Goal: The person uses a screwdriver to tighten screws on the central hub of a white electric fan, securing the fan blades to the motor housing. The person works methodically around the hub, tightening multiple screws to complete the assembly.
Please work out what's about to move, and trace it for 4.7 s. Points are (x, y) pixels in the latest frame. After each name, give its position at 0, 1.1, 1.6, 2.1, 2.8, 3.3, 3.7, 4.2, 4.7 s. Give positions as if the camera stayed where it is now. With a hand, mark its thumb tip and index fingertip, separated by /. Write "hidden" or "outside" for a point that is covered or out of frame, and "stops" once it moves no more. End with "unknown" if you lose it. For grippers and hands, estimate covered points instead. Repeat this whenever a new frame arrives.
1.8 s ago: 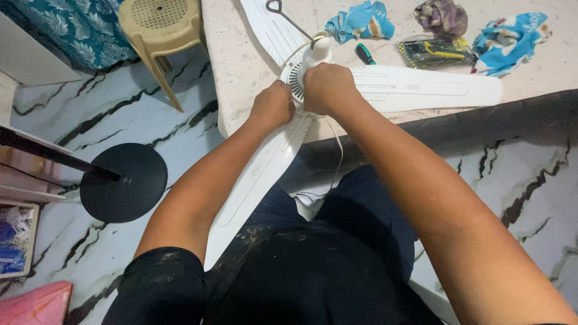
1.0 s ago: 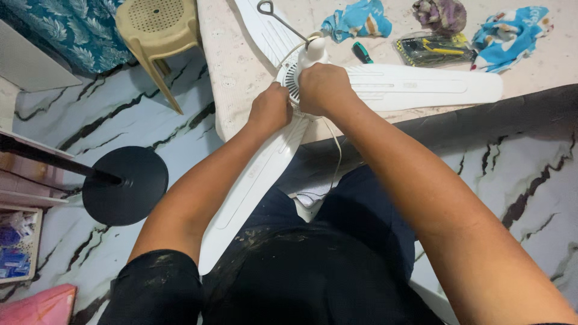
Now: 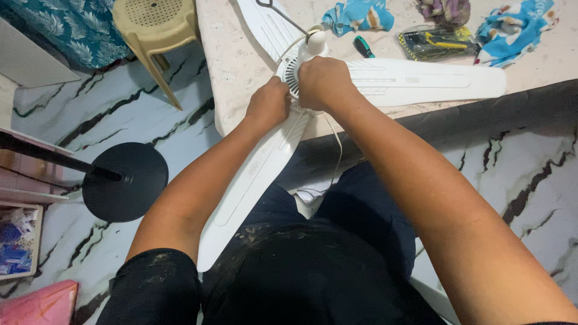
small metal screw: hidden (271, 100) (268, 109) (260, 99) (268, 94) (246, 85) (248, 91) hidden hidden
left hand: (287, 100)/(285, 98) (268, 103)/(264, 98) (262, 114)/(262, 107) (263, 104)/(263, 98) (268, 97)/(269, 92) (245, 87)/(244, 86) (247, 94)/(244, 90) (270, 110)/(272, 102) (284, 111)/(275, 105)
right hand: (309, 93)/(313, 87) (315, 93)/(316, 92) (318, 115)/(327, 114) (310, 122)/(316, 122) (313, 129)/(319, 120) (313, 129)/(317, 124) (311, 124)/(313, 120) (314, 124)/(317, 119) (322, 124)/(324, 120)

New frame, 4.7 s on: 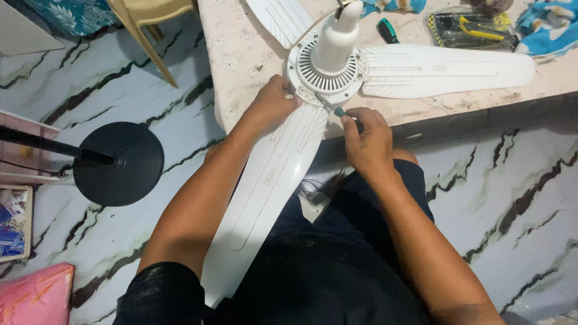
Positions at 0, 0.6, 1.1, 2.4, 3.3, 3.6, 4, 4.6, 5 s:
white three-blade electric fan: (327, 67) (326, 69) (324, 66) (325, 61) (324, 63) (322, 61) (314, 59) (314, 53) (319, 59)
green and black screwdriver: (340, 112) (334, 110) (329, 107) (350, 97) (347, 91) (340, 85) (326, 93) hidden hidden
left hand: (301, 97)/(290, 89) (300, 97)/(293, 102) (303, 98)/(298, 103) (311, 96)/(313, 91) (312, 99)/(309, 96) (311, 99)/(310, 94) (312, 102)/(311, 94) (321, 100)/(310, 95) (326, 108)/(308, 103)
right hand: (346, 117)/(348, 112) (341, 117)/(346, 107) (333, 116)/(338, 109) (358, 97)/(366, 85) (356, 89)/(364, 85) (348, 80)/(350, 72) (339, 77)/(335, 79) (346, 93)/(349, 96) (346, 102)/(350, 105)

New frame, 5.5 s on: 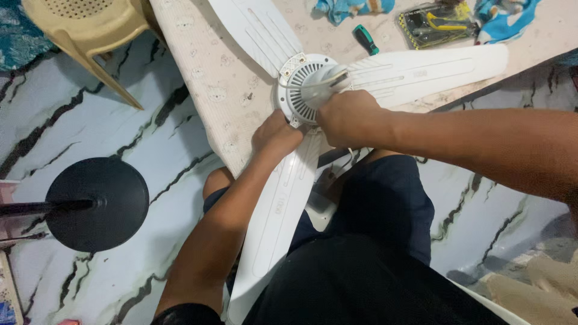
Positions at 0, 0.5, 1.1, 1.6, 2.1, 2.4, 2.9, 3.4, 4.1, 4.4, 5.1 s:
right hand: (337, 129)/(337, 128) (342, 139)/(344, 140) (343, 136)/(347, 136) (343, 126)/(346, 124) (341, 132)/(342, 134) (343, 131)/(346, 131) (340, 126)/(344, 125) (342, 129)/(344, 130) (339, 128)/(343, 127) (339, 128)/(343, 128) (347, 132)/(351, 129)

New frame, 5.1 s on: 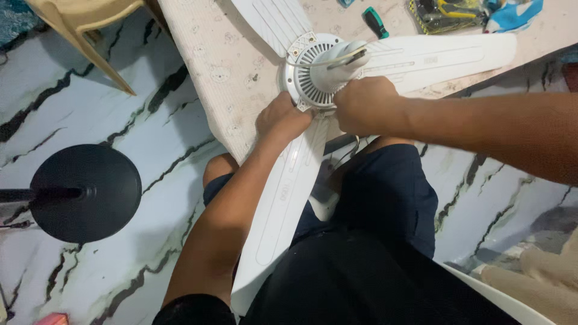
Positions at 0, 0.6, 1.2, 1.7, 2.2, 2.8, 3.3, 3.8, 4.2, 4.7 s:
white three-blade electric fan: (321, 73) (321, 69) (321, 71) (322, 75) (323, 70) (323, 69) (320, 60) stops
green and black screwdriver: hidden hidden hidden hidden hidden hidden (326, 99) (331, 109) stops
left hand: (312, 112)/(293, 105) (315, 108)/(294, 102) (317, 108)/(292, 101) (315, 112)/(296, 104) (317, 108)/(296, 102) (315, 106)/(292, 98) (306, 100)/(285, 90) (245, 83)/(237, 72) (236, 69)/(233, 64) (286, 86)/(285, 74)
right hand: (351, 118)/(354, 116) (348, 111)/(349, 110) (348, 106)/(356, 105) (357, 120)/(358, 117) (359, 128)/(352, 116) (345, 113)/(347, 111) (338, 108)/(342, 102) (333, 119)/(331, 108) stops

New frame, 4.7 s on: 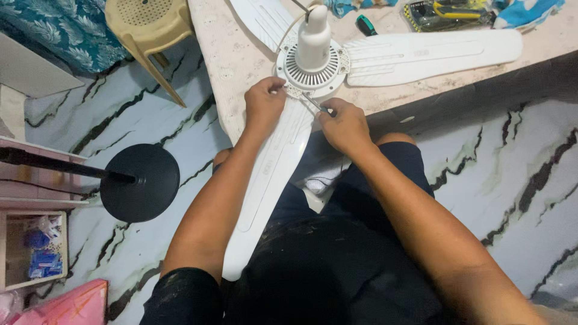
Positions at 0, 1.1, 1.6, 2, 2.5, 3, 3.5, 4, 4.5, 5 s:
green and black screwdriver: (322, 110) (323, 121) (325, 122) (324, 115) (318, 110) (320, 113) (320, 114) (318, 113) (317, 113) (318, 102)
right hand: (320, 114)/(326, 105) (320, 126)/(326, 117) (320, 126)/(327, 118) (321, 122)/(324, 112) (320, 116)/(320, 104) (317, 119)/(319, 111) (317, 119)/(320, 111) (321, 122)/(321, 106) (320, 122)/(319, 105) (323, 110)/(325, 98)

